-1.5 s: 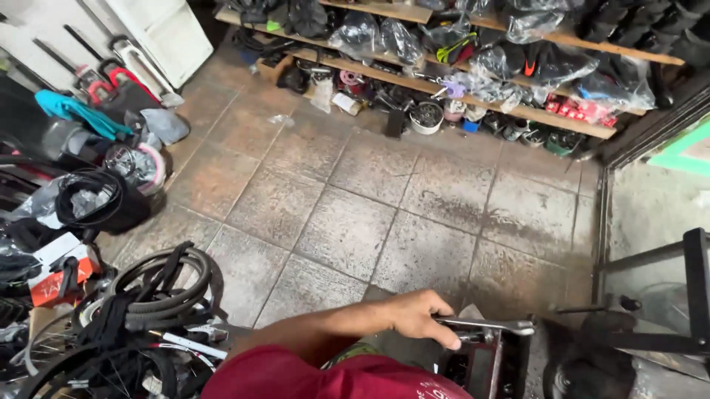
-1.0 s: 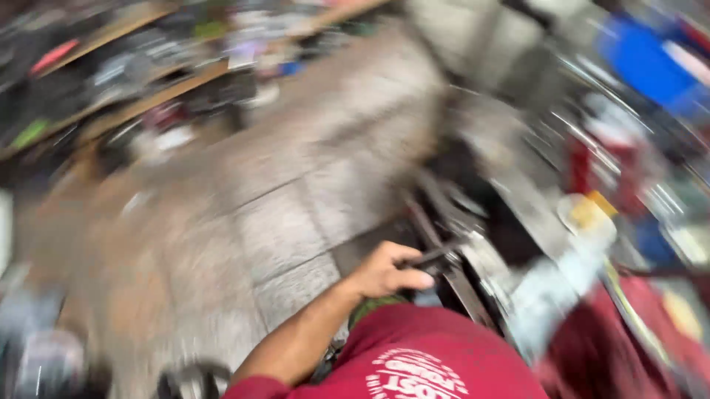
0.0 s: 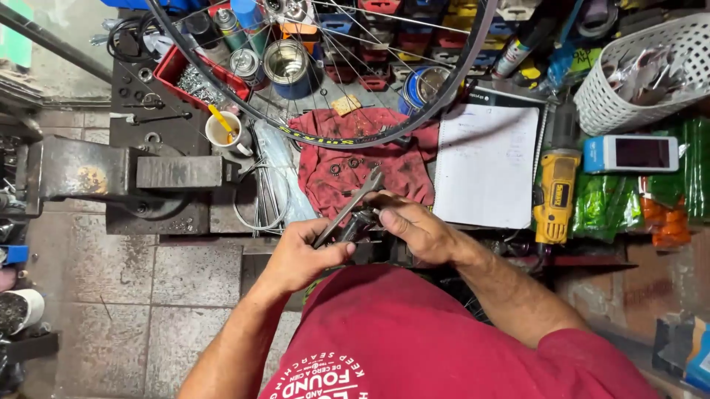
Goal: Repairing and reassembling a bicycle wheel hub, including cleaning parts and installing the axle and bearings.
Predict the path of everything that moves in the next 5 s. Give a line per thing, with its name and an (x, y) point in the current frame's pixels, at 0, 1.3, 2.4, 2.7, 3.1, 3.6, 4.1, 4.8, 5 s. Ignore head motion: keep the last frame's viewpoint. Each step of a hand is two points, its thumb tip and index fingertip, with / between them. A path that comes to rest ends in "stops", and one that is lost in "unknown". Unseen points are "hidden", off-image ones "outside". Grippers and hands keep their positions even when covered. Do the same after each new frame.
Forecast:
silver combination wrench: (339, 217) (350, 215) (317, 236) (303, 253) (322, 228) (352, 212) (347, 210) (359, 217) (360, 215)
dark hub axle with cones: (355, 226) (378, 205) (359, 208) (353, 210) (363, 222) (358, 216) (359, 202) (375, 207) (377, 206)
slim steel wrench: hidden hidden hidden hidden hidden hidden (445, 194) (426, 193) (422, 193)
left hand: (352, 251)/(337, 254) (358, 235)/(344, 219) (323, 244)/(310, 252) (305, 261)/(301, 265) (342, 242)/(327, 236) (366, 233)/(356, 217) (366, 223)/(352, 211) (376, 228)/(366, 215) (378, 224)/(366, 212)
right hand: (383, 210)/(353, 215) (395, 205)/(369, 182) (357, 179)/(360, 198) (337, 200)/(357, 200) (351, 198)/(360, 211) (343, 203)/(360, 201) (420, 201)/(432, 199) (398, 196)/(404, 198) (397, 195)/(402, 197)

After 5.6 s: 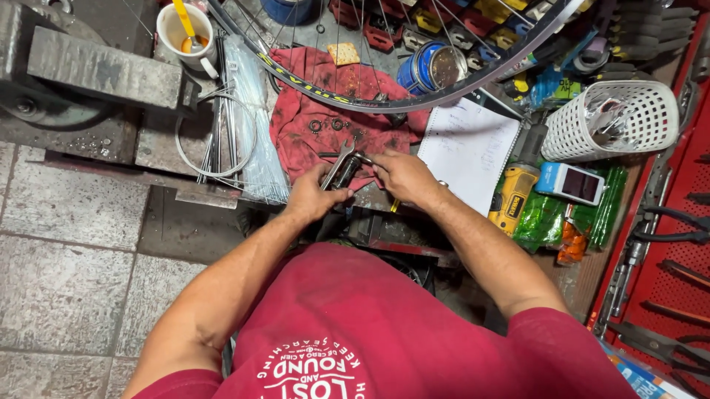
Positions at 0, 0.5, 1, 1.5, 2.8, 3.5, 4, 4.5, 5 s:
silver combination wrench: (328, 180) (264, 192) (282, 188) (288, 181) (297, 171) (297, 166) (301, 191) (307, 226) (290, 175)
dark hub axle with cones: (347, 172) (346, 174) (344, 171) (348, 173) (349, 179) (347, 172) (352, 201) (355, 229) (332, 137)
slim steel wrench: (402, 171) (402, 167) (400, 166) (402, 167) (398, 190) (385, 173) (385, 196) (382, 228) (377, 211)
left hand: (351, 192)/(339, 174) (279, 200)/(278, 202) (302, 195)/(302, 197) (299, 185)/(299, 189) (318, 191)/(294, 181) (322, 187)/(308, 173) (338, 216)/(309, 198) (328, 251)/(308, 230) (310, 206)/(301, 229)
right hand: (373, 169)/(370, 165) (369, 166)/(371, 167) (369, 166)/(369, 165) (372, 168)/(364, 159) (376, 183)/(377, 180) (349, 155)/(366, 169) (366, 188)/(374, 202) (367, 216)/(368, 236) (364, 187)/(347, 186)

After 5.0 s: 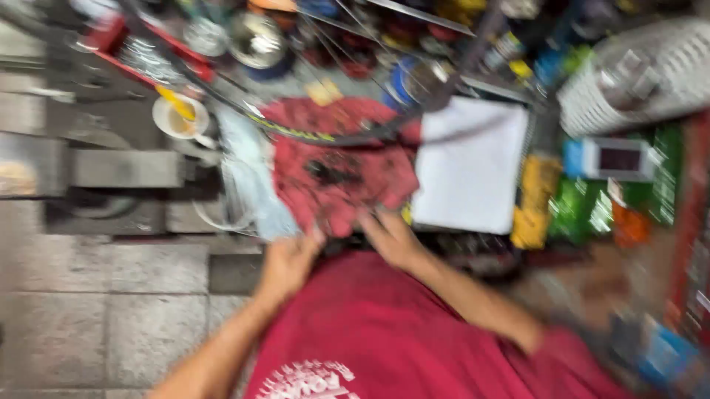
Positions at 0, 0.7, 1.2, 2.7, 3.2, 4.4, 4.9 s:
silver combination wrench: (295, 214) (272, 160) (270, 190) (173, 313) (149, 299) (220, 348) (242, 294)
dark hub axle with cones: (323, 172) (287, 158) (292, 187) (287, 277) (249, 295) (300, 322) (329, 273)
slim steel wrench: (390, 230) (380, 207) (386, 204) (312, 257) (283, 271) hidden hidden
left hand: (319, 238)/(315, 261) (308, 162)/(282, 168) (296, 203)/(292, 188) (217, 327)/(211, 316) (213, 344)/(186, 313) (262, 373)/(239, 360) (303, 332)/(270, 312)
right hand: (361, 214)/(347, 214) (366, 199)/(363, 205) (369, 191)/(355, 199) (287, 235)/(283, 235) (242, 259)/(254, 272) (309, 288)/(307, 298) (331, 237)/(328, 248)

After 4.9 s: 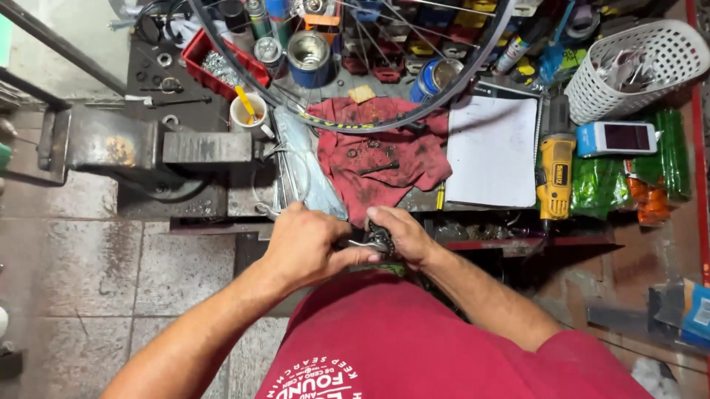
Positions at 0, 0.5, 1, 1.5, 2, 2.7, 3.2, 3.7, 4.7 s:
silver combination wrench: (319, 229) (330, 189) (347, 159) (339, 152) (329, 177) (324, 135) (316, 153) (323, 149) (311, 141)
dark hub axle with cones: (378, 238) (381, 199) (387, 166) (381, 112) (379, 132) (370, 159) (374, 163) (385, 148) (373, 161)
slim steel wrench: hidden (413, 230) (417, 210) (410, 156) (412, 138) (403, 145) (407, 147) (413, 149) (405, 141)
left hand: (376, 257)/(341, 250) (373, 205)/(339, 197) (374, 169)/(329, 164) (366, 138)/(349, 161) (351, 175)/(323, 193) (341, 144)/(324, 149) (357, 174)/(323, 163) (355, 158)/(306, 165) (336, 132)/(311, 154)
right hand: (376, 209)/(372, 221) (366, 175)/(364, 195) (375, 145)/(370, 175) (399, 74)/(383, 96) (377, 93)/(370, 112) (356, 133)/(361, 149) (356, 135)/(364, 151) (370, 122)/(370, 145) (350, 136)/(373, 148)

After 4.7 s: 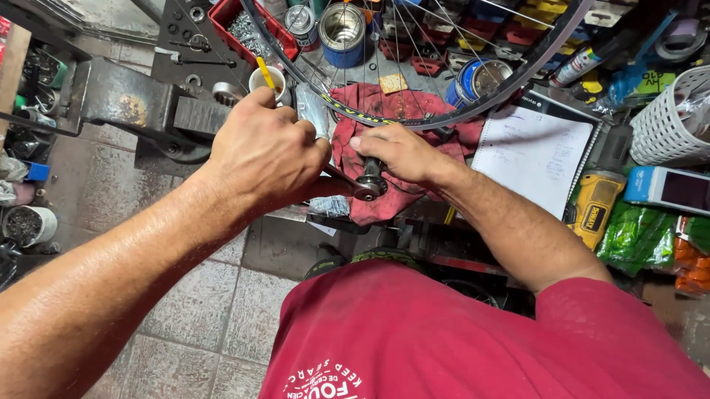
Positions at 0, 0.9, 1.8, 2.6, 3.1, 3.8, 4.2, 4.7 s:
silver combination wrench: (300, 146) (305, 152) (260, 123) (304, 105) (312, 122) (296, 114) (311, 150) (340, 207)
dark hub axle with cones: (372, 173) (366, 139) (366, 130) (362, 140) (363, 140) (363, 140) (377, 117) (425, 175)
slim steel wrench: (410, 158) (390, 181) (411, 139) (409, 124) (407, 124) (407, 124) (414, 142) (442, 202)
left hand: (329, 142)/(299, 160) (336, 160)/(295, 166) (321, 161)/(245, 140) (304, 106)/(286, 139) (322, 133)/(286, 122) (298, 114)/(283, 142) (337, 151)/(308, 169) (340, 214)/(338, 203)
right hand: (353, 141)/(374, 159) (367, 99)/(350, 121) (365, 82)/(369, 112) (344, 98)/(358, 122) (345, 104)/(358, 125) (344, 102)/(342, 111) (373, 55)/(364, 84) (445, 144)/(435, 158)

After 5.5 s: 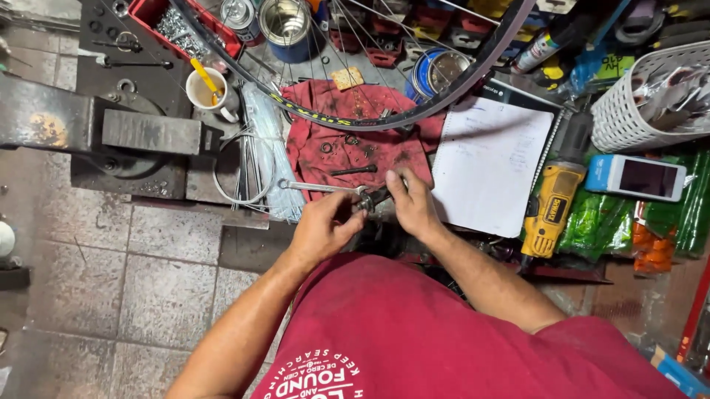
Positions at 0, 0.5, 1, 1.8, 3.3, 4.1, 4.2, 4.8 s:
dark hub axle with cones: (376, 197) (371, 204) (353, 205) (340, 213) (371, 199) (382, 184) stops
slim steel wrench: (413, 202) (404, 212) (388, 216) (380, 230) (408, 212) (416, 189) stops
left hand: (363, 216)/(358, 202) (348, 210)/(349, 231) (327, 215)/(320, 222) (311, 226)/(315, 216) (353, 215)/(349, 207) (358, 188)/(351, 213) (360, 176)/(356, 209) (360, 188)/(366, 167)
right hand: (391, 173)/(387, 178) (383, 182)/(379, 183) (369, 184)/(368, 184) (372, 195)/(373, 194) (399, 180)/(395, 179) (400, 164)/(397, 162) (400, 162)/(395, 160) (403, 164)/(400, 164)

